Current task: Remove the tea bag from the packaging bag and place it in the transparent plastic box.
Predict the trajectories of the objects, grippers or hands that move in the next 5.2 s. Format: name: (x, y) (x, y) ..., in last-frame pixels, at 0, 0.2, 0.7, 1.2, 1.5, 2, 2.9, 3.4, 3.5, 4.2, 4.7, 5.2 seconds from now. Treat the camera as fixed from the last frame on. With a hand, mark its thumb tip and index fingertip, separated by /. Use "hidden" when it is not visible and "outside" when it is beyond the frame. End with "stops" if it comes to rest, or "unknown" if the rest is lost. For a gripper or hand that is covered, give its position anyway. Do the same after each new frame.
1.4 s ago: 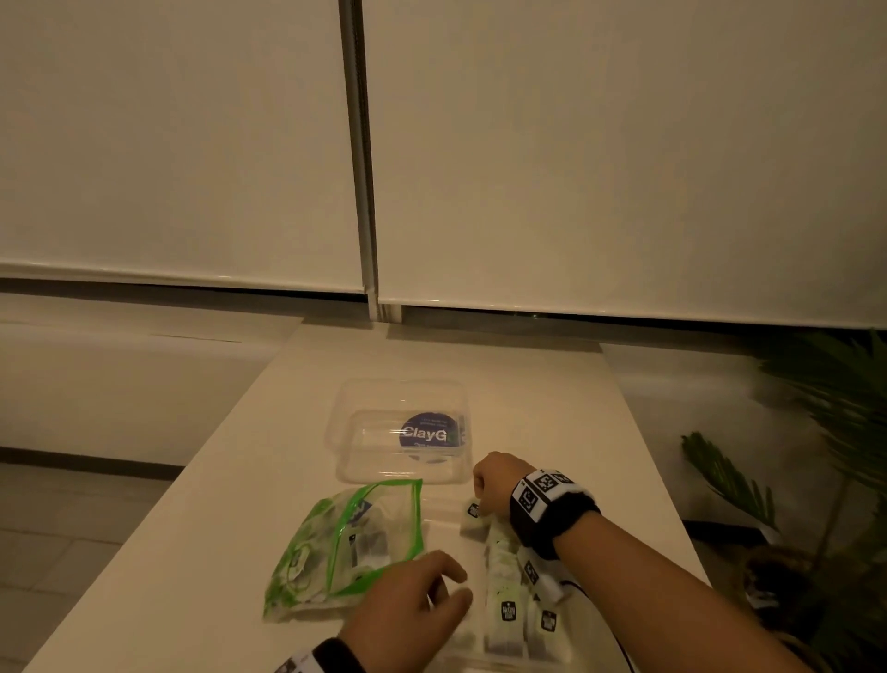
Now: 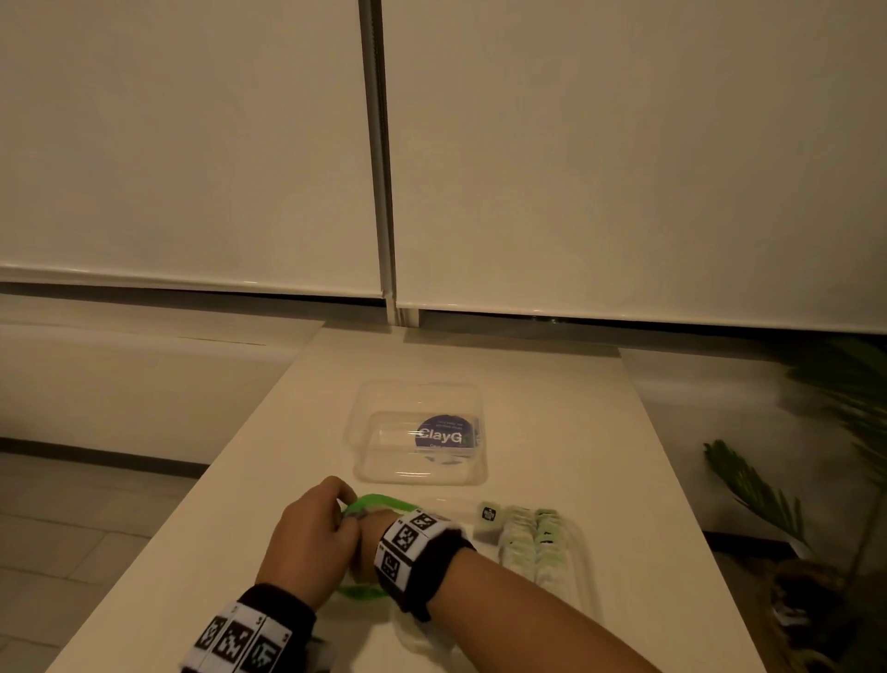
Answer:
bunch of tea bags: hidden hidden hidden (464, 503) (513, 494) (506, 580) (422, 478) (413, 546) (444, 565) (445, 614) (447, 576) (480, 618)
tea bag with green tag: hidden hidden hidden hidden hidden hidden hidden (636, 630) (634, 641) (543, 605) (527, 609) (529, 540)
left hand: (352, 518)/(356, 512) (353, 522)/(359, 512) (339, 500)/(336, 501) (398, 511)/(377, 473) (523, 540)/(460, 430) (546, 556)/(554, 553) (441, 472)/(430, 440) (444, 507)/(417, 509) (470, 533)/(452, 529) (489, 605)/(502, 559) (486, 556)/(491, 570) (527, 616)/(524, 637)
right hand: (365, 554)/(367, 540) (355, 546)/(354, 528) (381, 521)/(378, 512) (491, 499)/(474, 492) (532, 488)/(519, 481) (522, 539)/(501, 538) (476, 610)/(472, 645) (563, 563)/(584, 565) (581, 606)/(582, 554) (532, 596)/(530, 588) (520, 593)/(513, 592) (521, 518)/(518, 528)

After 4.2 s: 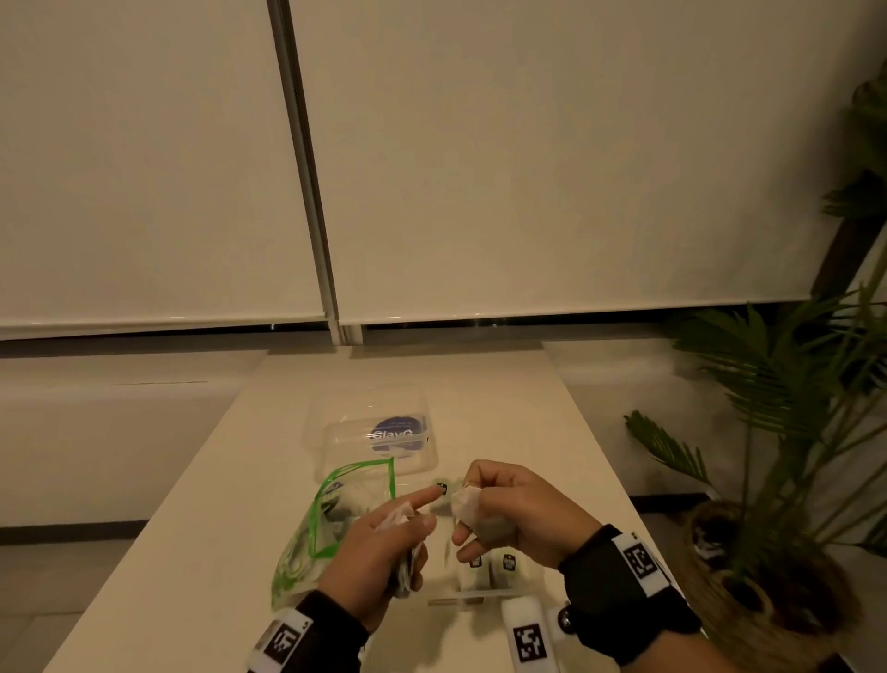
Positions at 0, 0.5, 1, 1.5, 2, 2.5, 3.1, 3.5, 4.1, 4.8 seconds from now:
bunch of tea bags: (403, 541) (402, 516) (432, 542) (406, 531) (429, 503) (434, 503) (428, 494) (425, 495) (428, 502) (415, 500)
tea bag with green tag: (475, 513) (467, 526) (465, 478) (464, 485) (464, 540) (469, 524) (464, 525) (463, 517) (465, 516) (454, 518)
left hand: (436, 524)/(445, 495) (432, 495)/(437, 504) (468, 531)/(468, 550) (428, 526)/(438, 522) (450, 499)/(461, 499) (474, 507)/(474, 507) (442, 497)/(454, 489) (442, 498)/(444, 495) (453, 500)/(453, 501) (447, 497)/(448, 506)
right hand: (467, 508)/(465, 505) (461, 516)/(455, 516) (458, 465)/(456, 472) (462, 465)/(466, 474) (458, 519)/(468, 528) (463, 498)/(471, 515) (463, 501)/(464, 519) (466, 491)/(461, 507) (471, 495)/(451, 493) (456, 501)/(447, 506)

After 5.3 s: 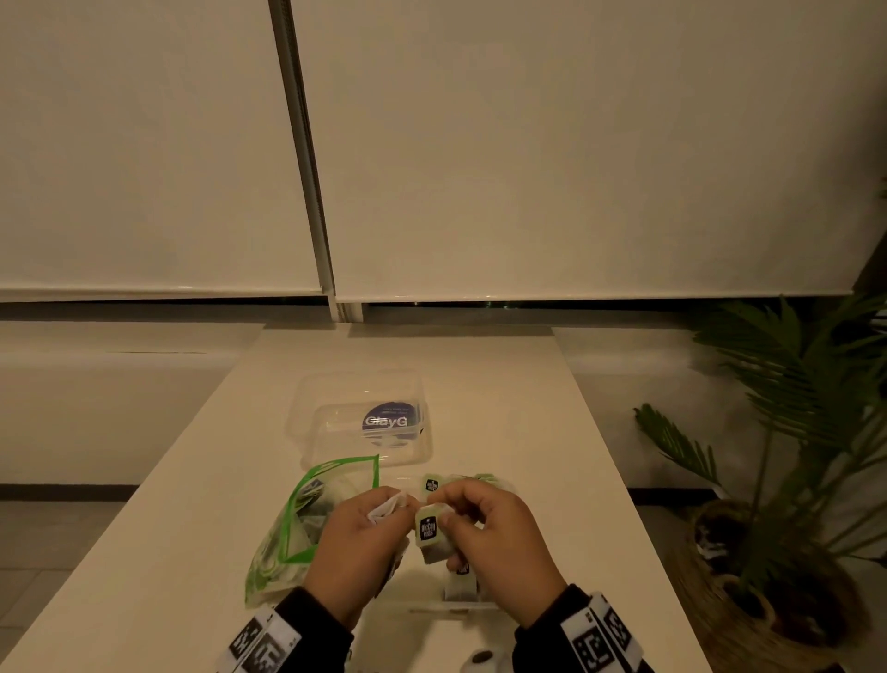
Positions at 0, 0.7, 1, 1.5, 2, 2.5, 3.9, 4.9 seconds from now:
bunch of tea bags: (388, 512) (386, 524) (401, 543) (393, 556) (393, 562) (413, 576) (421, 561) (436, 573)
tea bag with green tag: (434, 533) (430, 530) (432, 550) (423, 522) (426, 496) stops
left hand: (412, 509)/(419, 530) (426, 525)/(430, 525) (431, 550)/(425, 569) (418, 557)/(418, 556) (425, 562)/(425, 568) (432, 520)/(441, 534) (437, 505)/(438, 526) (472, 577)/(476, 566)
right hand: (442, 515)/(426, 509) (434, 510)/(426, 515) (443, 523)/(433, 528) (435, 502)/(428, 502) (439, 477)/(442, 461) (431, 498)/(439, 504) (468, 525)/(469, 520) (469, 501)/(457, 483)

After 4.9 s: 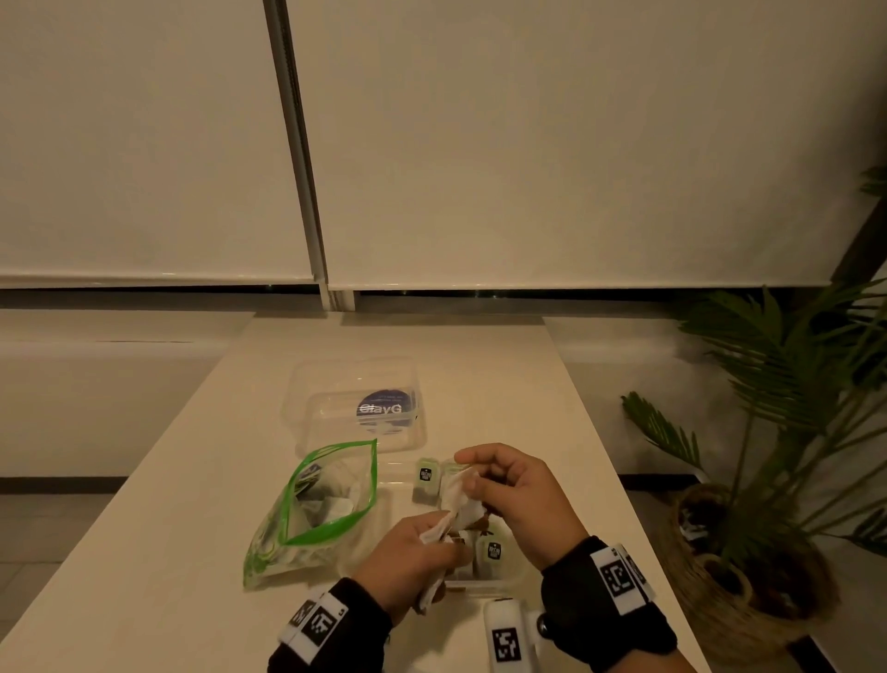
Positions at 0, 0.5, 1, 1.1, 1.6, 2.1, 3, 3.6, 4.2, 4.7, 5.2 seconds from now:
bunch of tea bags: (435, 552) (442, 554) (425, 534) (424, 524) (419, 496) (425, 514) (412, 507) (410, 509) (414, 516) (411, 521) (399, 512)
tea bag with green tag: (463, 497) (484, 493) (470, 509) (463, 519) (465, 533) (470, 546) (459, 509) (454, 504) (455, 500) (445, 498) (432, 506)
left hand: (471, 555)/(474, 545) (486, 548)/(489, 553) (466, 541)/(455, 556) (466, 526)/(452, 550) (454, 507)/(464, 484) (455, 528)/(475, 518) (459, 496)/(456, 507) (439, 491)/(452, 496) (448, 491)/(442, 520) (434, 499)/(420, 530) (435, 502)/(428, 528)
right hand: (467, 482)/(455, 465) (483, 480)/(482, 464) (455, 484)/(452, 493) (452, 491)/(443, 505) (463, 514)/(471, 538) (473, 499)/(472, 517) (463, 498)/(477, 495) (454, 497)/(465, 511) (464, 493)/(472, 503) (451, 488)/(457, 501) (422, 501)/(424, 492)

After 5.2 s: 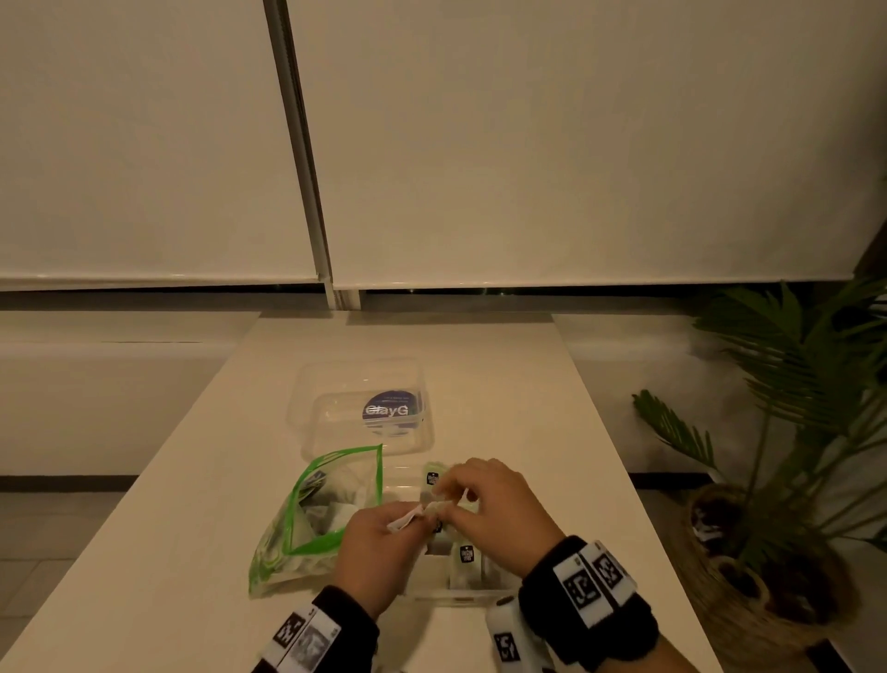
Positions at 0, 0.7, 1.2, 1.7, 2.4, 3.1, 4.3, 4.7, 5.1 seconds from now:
bunch of tea bags: (405, 522) (411, 529) (421, 541) (409, 548) (413, 557) (404, 558) (418, 548) stops
tea bag with green tag: (438, 519) (430, 503) (429, 492) stops
tea bag with green tag: hidden hidden hidden hidden (461, 496) (463, 503) (447, 511) stops
left hand: (442, 510)/(435, 538) (418, 528)/(430, 542) (430, 534)/(432, 549) (411, 484)/(419, 474) (443, 525)/(445, 500) (417, 496)/(415, 506) (423, 496)/(437, 525) (428, 495)/(444, 507) (429, 496)/(448, 500)
right hand: (428, 510)/(430, 501) (437, 489)/(434, 481) (443, 481)/(439, 471) (430, 491)/(422, 488) (476, 484)/(483, 475) (470, 504)/(475, 492) (459, 487)/(458, 490) (453, 493)/(454, 503) (462, 487)/(454, 489)

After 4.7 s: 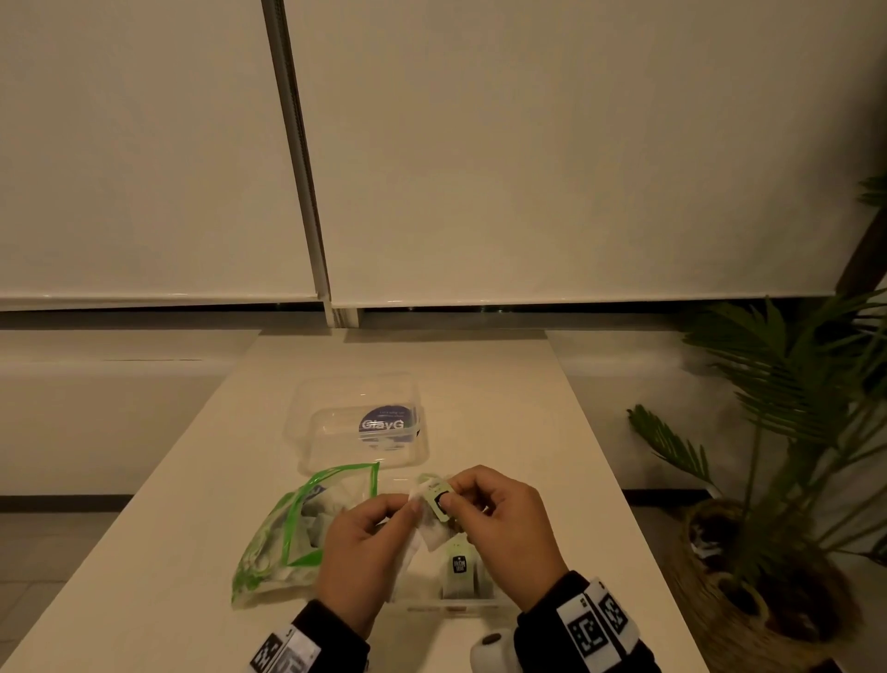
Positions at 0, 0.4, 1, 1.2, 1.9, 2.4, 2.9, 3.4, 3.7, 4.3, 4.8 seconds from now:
bunch of tea bags: (407, 555) (407, 555) hidden hidden hidden hidden hidden hidden hidden (398, 582) (409, 574)
tea bag with green tag: (437, 511) (436, 508) (433, 503) (431, 493) (427, 497) (430, 500) (418, 510) (419, 514) (411, 507) stops
left hand: (419, 501)/(434, 511) (420, 501)/(437, 505) (421, 503)/(438, 495) (422, 499)/(443, 491) (423, 505)/(441, 497) (420, 504)/(437, 497) (419, 510)/(429, 514) (424, 559)/(426, 559) (416, 557)/(413, 556) (415, 540)/(417, 569) (418, 498)/(442, 521)
right hand: (443, 498)/(444, 507) (451, 493)/(444, 494) (455, 499)/(450, 497) (456, 491)/(451, 490) (448, 492)/(443, 493) (452, 496)/(448, 491) (426, 506)/(432, 489) (436, 500)/(429, 501) (429, 493)/(419, 497) (425, 454)/(426, 455) (423, 546)/(410, 541)

